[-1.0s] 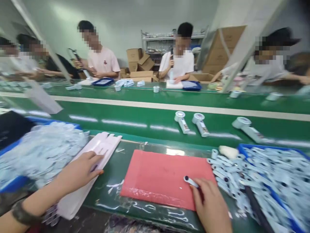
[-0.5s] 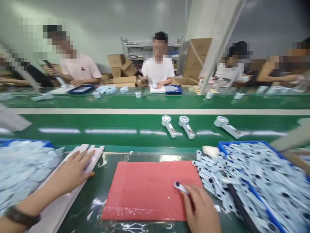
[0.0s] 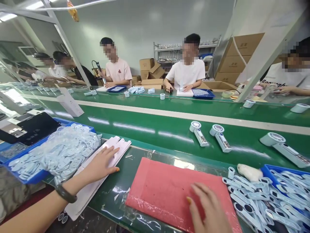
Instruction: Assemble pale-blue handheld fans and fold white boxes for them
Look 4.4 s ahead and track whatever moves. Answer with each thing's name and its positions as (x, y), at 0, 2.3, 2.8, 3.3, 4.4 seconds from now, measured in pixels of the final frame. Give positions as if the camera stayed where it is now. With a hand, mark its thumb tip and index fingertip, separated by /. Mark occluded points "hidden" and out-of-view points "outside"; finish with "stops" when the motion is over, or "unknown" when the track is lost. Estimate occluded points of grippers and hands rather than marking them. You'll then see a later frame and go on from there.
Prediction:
right hand: (191, 199)/(190, 186) (255, 190)/(263, 181) (269, 200)/(247, 190) (237, 232)/(283, 169) (195, 202)/(230, 176)

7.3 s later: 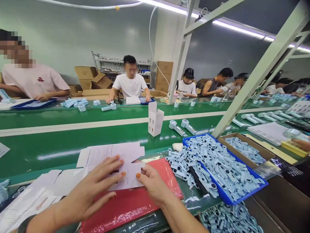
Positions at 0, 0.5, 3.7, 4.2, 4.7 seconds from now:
white folding box: (114, 167) (131, 172) hidden hidden (146, 162)
left hand: (110, 182)/(125, 172) (135, 181)/(143, 155) unknown
right hand: (132, 176)/(129, 165) (139, 174)/(140, 166) unknown

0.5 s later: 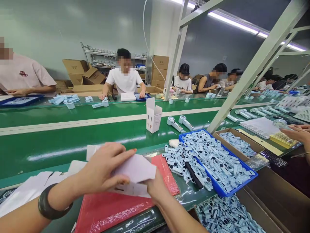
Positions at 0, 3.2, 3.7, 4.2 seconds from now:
white folding box: (127, 172) hidden hidden (142, 161)

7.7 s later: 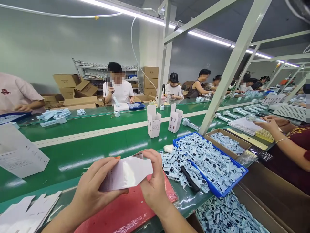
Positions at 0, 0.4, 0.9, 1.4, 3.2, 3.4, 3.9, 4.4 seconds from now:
white folding box: (127, 173) (129, 174) (116, 175) (122, 182) (146, 128) (153, 126) stops
white folding box: hidden hidden hidden hidden outside outside (66, 232) (113, 214)
left hand: (126, 185)/(119, 159) (123, 186)/(133, 175) (103, 192)/(107, 176) (121, 176)/(123, 162) outside outside (51, 211)/(60, 187) (114, 228)/(115, 196)
right hand: (139, 170)/(143, 152) (136, 172)/(133, 171) (117, 203)/(136, 153) (125, 197)/(131, 163) (140, 140)/(149, 139) (119, 156)/(124, 154) (96, 227)/(103, 205) (128, 183)/(130, 178)

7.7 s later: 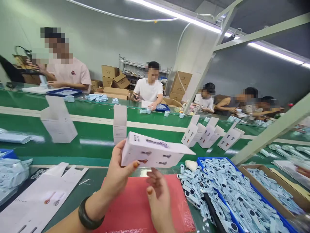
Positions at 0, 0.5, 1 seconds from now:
white folding box: (153, 152) (173, 128) (170, 133)
white folding box: (41, 201) (27, 208) (20, 212)
right hand: (152, 184)/(154, 169) (166, 136)/(176, 134) (147, 146)/(150, 146)

